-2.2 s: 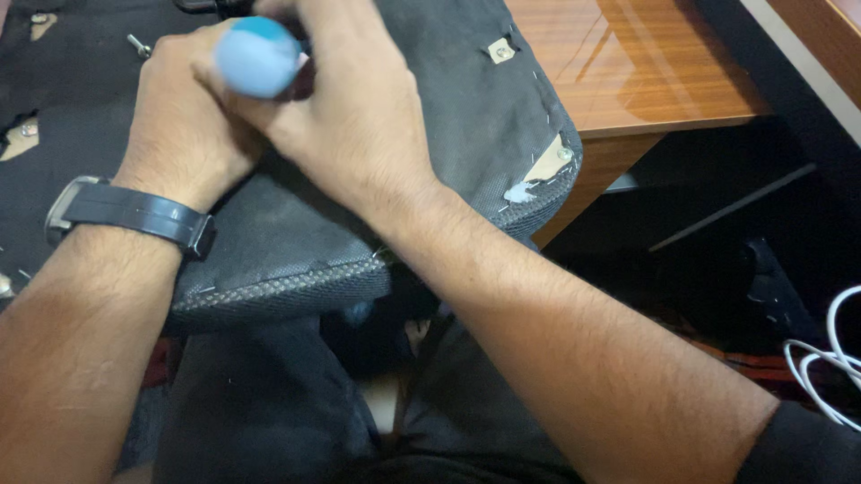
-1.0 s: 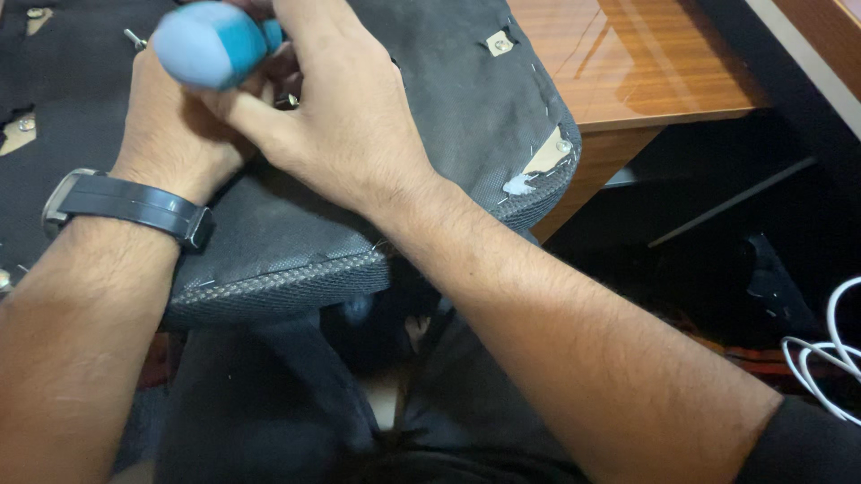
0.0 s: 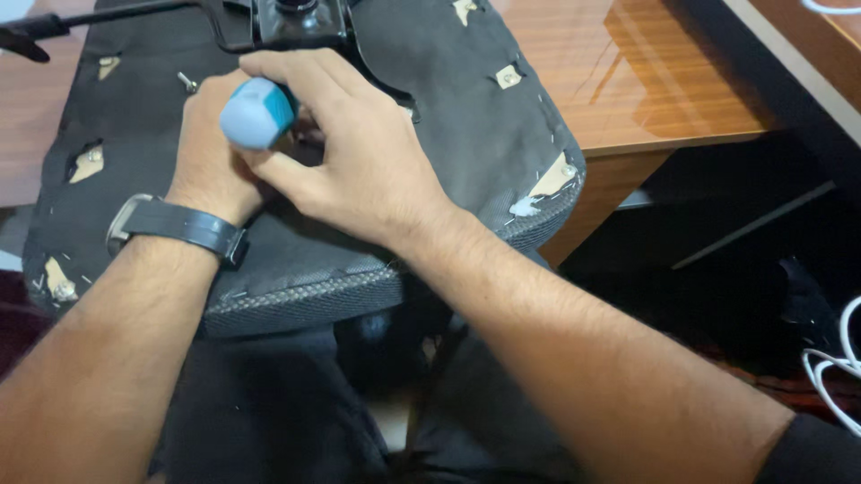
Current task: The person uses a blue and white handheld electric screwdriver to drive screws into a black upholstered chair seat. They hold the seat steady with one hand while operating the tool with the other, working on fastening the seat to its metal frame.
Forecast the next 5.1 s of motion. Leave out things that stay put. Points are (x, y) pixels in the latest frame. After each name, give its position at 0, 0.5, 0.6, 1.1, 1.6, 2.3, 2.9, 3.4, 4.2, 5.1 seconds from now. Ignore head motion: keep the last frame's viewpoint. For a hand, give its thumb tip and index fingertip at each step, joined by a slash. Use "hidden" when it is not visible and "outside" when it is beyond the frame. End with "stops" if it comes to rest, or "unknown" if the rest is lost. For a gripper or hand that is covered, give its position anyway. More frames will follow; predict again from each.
blue and teal screwdriver: (258, 113) (296, 115) (284, 117) (295, 121) (278, 127) (318, 108) (297, 100) (277, 93) (299, 107) (302, 93)
left hand: (308, 116)/(302, 101) (307, 126)/(304, 92) (309, 129)/(295, 108) (313, 118)/(315, 78) (310, 131)/(317, 79) (319, 122)/(319, 66) (310, 128)/(305, 72) (322, 123)/(297, 19) (321, 121)/(307, 81) (324, 110)/(316, 78)
right hand: (242, 149)/(251, 60) (265, 139)/(280, 69) (269, 140)/(268, 76) (258, 137)/(282, 73) (272, 159)/(262, 83) (266, 136)/(341, 91) (246, 117)/(277, 50) (256, 120)/(273, 42) (255, 129)/(288, 49) (264, 126)/(310, 54)

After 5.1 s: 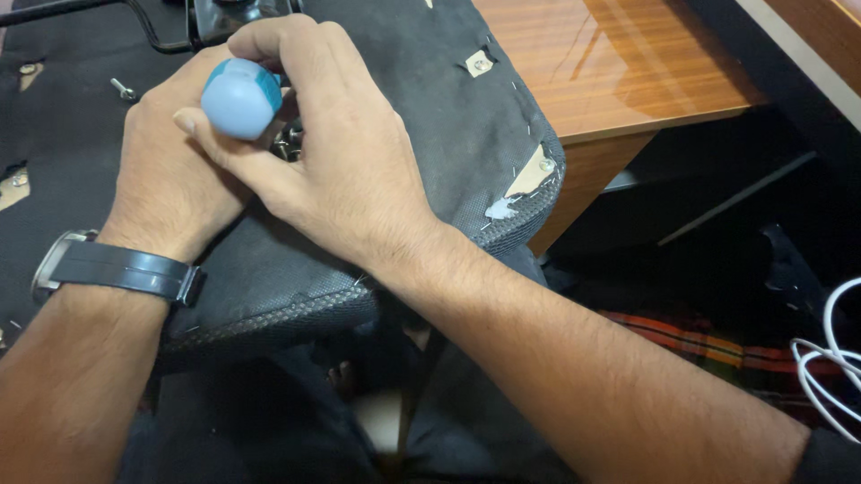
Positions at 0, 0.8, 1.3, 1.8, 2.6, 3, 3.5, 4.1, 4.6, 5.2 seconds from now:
blue and teal screwdriver: (242, 98) (244, 105) (215, 103) (212, 104) (205, 134) (210, 135) (212, 138) (217, 132) (233, 114) (230, 109)
left hand: (277, 113)/(266, 77) (277, 117)/(262, 81) (255, 119)/(243, 83) (268, 111)/(247, 89) (257, 124)/(261, 73) (268, 137)/(258, 93) (268, 132)/(256, 93) (269, 120)/(255, 73) (274, 113)/(266, 51) (279, 117)/(250, 27)
right hand: (200, 138)/(247, 53) (226, 140)/(226, 60) (221, 149)/(210, 52) (216, 151)/(214, 50) (196, 174)/(219, 88) (197, 174)/(198, 79) (194, 178)/(202, 86) (199, 181)/(223, 87) (199, 159)/(259, 79) (190, 146)/(226, 55)

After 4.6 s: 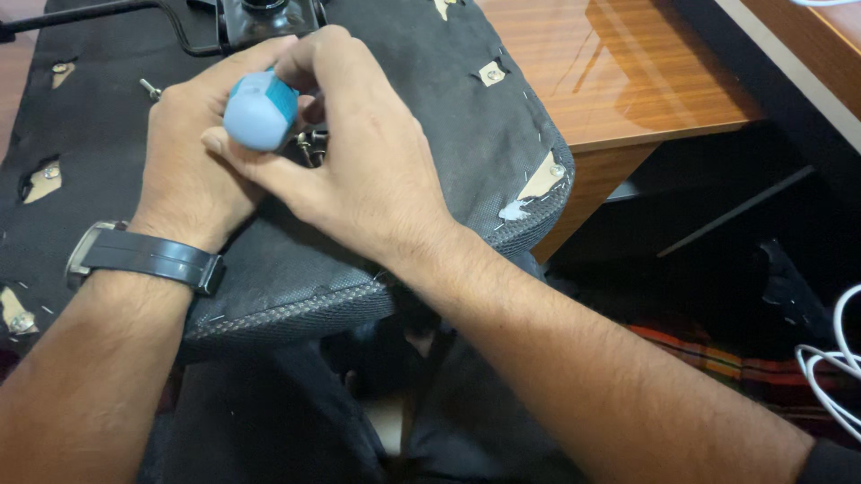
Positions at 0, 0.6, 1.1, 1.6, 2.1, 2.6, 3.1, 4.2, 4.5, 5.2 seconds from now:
blue and teal screwdriver: (261, 110) (261, 106) (278, 93) (265, 104) (261, 92) (265, 96) (256, 96) (249, 101) (243, 97) (271, 101)
left hand: (298, 111)/(293, 51) (302, 115)/(280, 27) (290, 105)/(276, 34) (302, 107)/(289, 42) (295, 115)/(286, 55) (296, 119)/(294, 74) (294, 104)/(286, 69) (299, 105)/(274, 38) (298, 112)/(281, 57) (310, 125)/(265, 16)
right hand: (228, 153)/(287, 77) (222, 140)/(260, 53) (235, 127)/(286, 60) (241, 148)/(287, 73) (232, 136)/(283, 55) (227, 133)/(254, 32) (237, 139)/(258, 36) (230, 143)/(265, 55) (251, 142)/(241, 50) (213, 133)/(276, 61)

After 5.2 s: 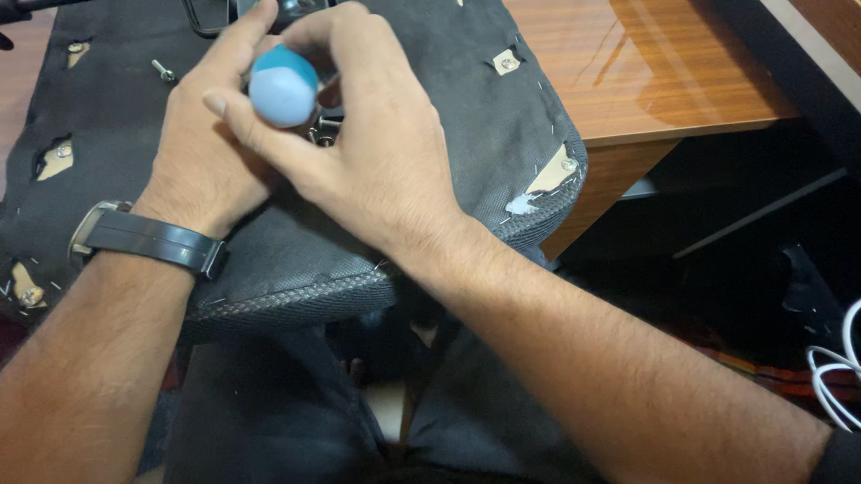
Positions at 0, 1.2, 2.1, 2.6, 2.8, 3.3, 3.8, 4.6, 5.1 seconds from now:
blue and teal screwdriver: (284, 86) (294, 91) (270, 98) (272, 97) (245, 99) (243, 93) (251, 91) (297, 54) (271, 58)
left hand: (322, 114)/(279, 0) (307, 113)/(302, 75) (320, 98)/(293, 59) (318, 97)/(288, 68) (312, 109)/(295, 69) (295, 98)/(280, 77) (303, 95)/(280, 80) (312, 95)/(312, 57) (308, 90)/(299, 60)
right hand: (225, 118)/(289, 46) (216, 120)/(275, 33) (222, 137)/(269, 46) (229, 137)/(268, 49) (236, 145)/(245, 56) (252, 141)/(247, 59) (223, 128)/(279, 37) (268, 113)/(314, 18) (240, 115)/(275, 27)

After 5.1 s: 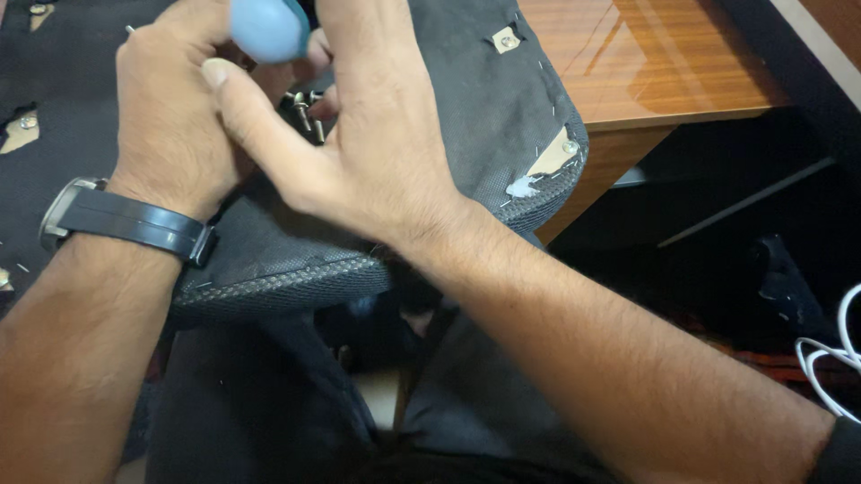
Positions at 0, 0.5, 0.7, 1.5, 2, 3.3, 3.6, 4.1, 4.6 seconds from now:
blue and teal screwdriver: (270, 26) (258, 27) (269, 48) (242, 59) (266, 60) (269, 91) (270, 87) (273, 68) (274, 55)
left hand: (306, 65)/(298, 32) (285, 58)/(266, 5) (287, 55)/(273, 6) (293, 62)/(266, 21) (287, 65)/(274, 25) (302, 88)/(290, 35) (314, 78)/(295, 40) (308, 75)/(290, 49) (313, 64)/(294, 22)
right hand: (234, 88)/outside (254, 92)/outside (244, 91)/(288, 12) (246, 113)/(235, 12) (246, 108)/(264, 12) (273, 129)/(248, 49) (278, 135)/(253, 49) (260, 111)/(269, 34) (270, 101)/(279, 28)

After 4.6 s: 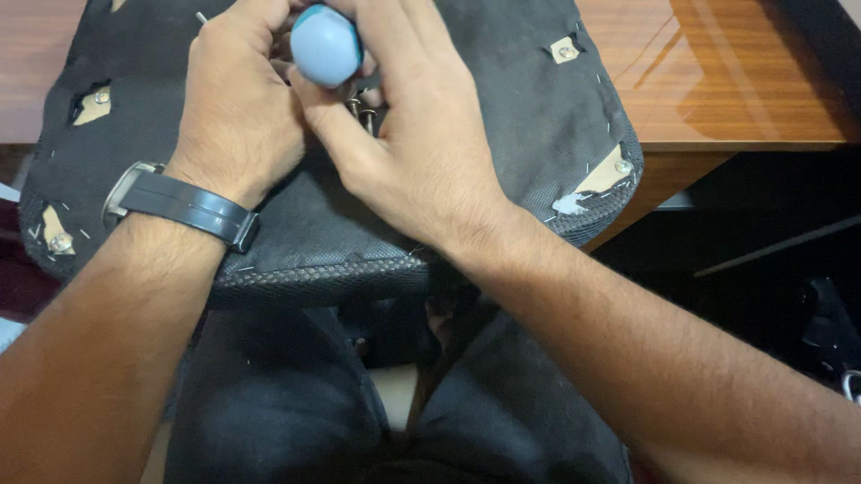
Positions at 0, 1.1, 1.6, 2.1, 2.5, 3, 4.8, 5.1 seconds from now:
blue and teal screwdriver: (326, 46) (247, 7) outside (237, 3) outside (309, 7) (332, 28) (386, 21)
left hand: (360, 57)/(344, 16) (315, 24)/(317, 28) outside/(317, 1) (296, 10)/(289, 6) (324, 22)/outside (335, 28)/(290, 4) outside/(266, 14) (296, 41)/(273, 17)
right hand: (317, 91)/(333, 19) (235, 52)/outside (300, 24)/(305, 19) (315, 11)/(324, 13) (326, 20)/(341, 24) (314, 18)/(333, 15) (304, 27)/(327, 31) (319, 0)/(345, 13)

